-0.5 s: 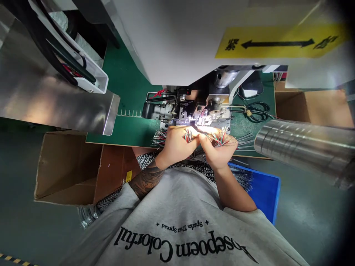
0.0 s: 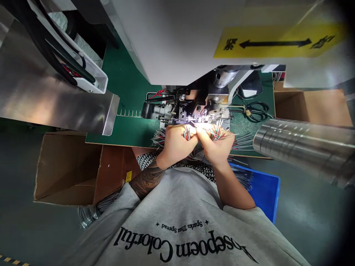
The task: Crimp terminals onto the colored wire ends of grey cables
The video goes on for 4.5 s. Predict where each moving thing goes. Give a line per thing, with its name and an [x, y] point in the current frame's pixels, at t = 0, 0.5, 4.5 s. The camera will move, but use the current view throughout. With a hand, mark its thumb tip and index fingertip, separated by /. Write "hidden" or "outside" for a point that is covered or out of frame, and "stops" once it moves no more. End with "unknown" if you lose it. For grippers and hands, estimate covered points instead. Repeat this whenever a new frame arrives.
left hand: [200, 132]/[185, 143] [199, 132]/[184, 142] [200, 141]/[199, 146]

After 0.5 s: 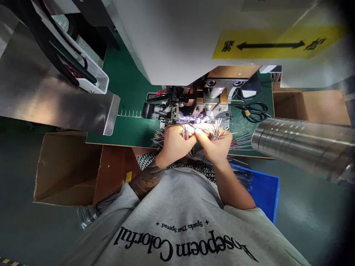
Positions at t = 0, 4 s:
left hand: [199, 132]/[184, 142] [200, 141]/[199, 146]

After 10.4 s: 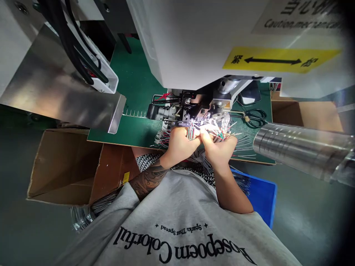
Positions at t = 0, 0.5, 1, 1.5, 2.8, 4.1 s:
bundle of grey cables with colored wire ends: [199, 152] [199, 152] [199, 152] [199, 154] [191, 165] [199, 140]
left hand: [207, 134]/[189, 144] [205, 133]/[190, 145] [206, 133]/[189, 145] [202, 138]/[198, 145] [176, 162]/[176, 162] [180, 129]/[179, 129]
right hand: [201, 128]/[211, 144] [200, 128]/[201, 132] [200, 127]/[199, 129] [199, 135]/[205, 145] [186, 172]/[192, 149] [212, 145]/[213, 137]

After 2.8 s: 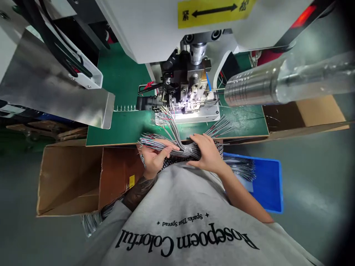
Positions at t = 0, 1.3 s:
bundle of grey cables with colored wire ends: [187, 150] [192, 126]
left hand: [172, 147]/[172, 148] [170, 115]/[170, 117]
right hand: [186, 160]/[187, 136] [206, 130]/[206, 122]

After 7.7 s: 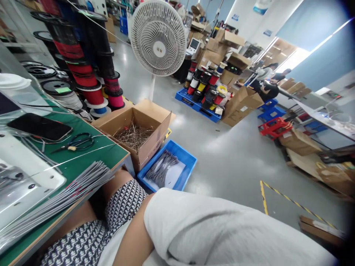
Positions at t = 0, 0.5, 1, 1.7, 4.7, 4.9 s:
bundle of grey cables with colored wire ends: hidden hidden [15, 237] [25, 231] outside outside

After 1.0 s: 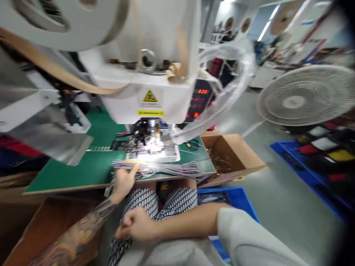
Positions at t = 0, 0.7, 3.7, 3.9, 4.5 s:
bundle of grey cables with colored wire ends: [158, 169] [159, 170] [153, 165] stops
left hand: [139, 162]/[137, 165] [140, 159]/[142, 164] [146, 168]/[153, 169] [147, 169]/[151, 169] [147, 163]/[149, 164]

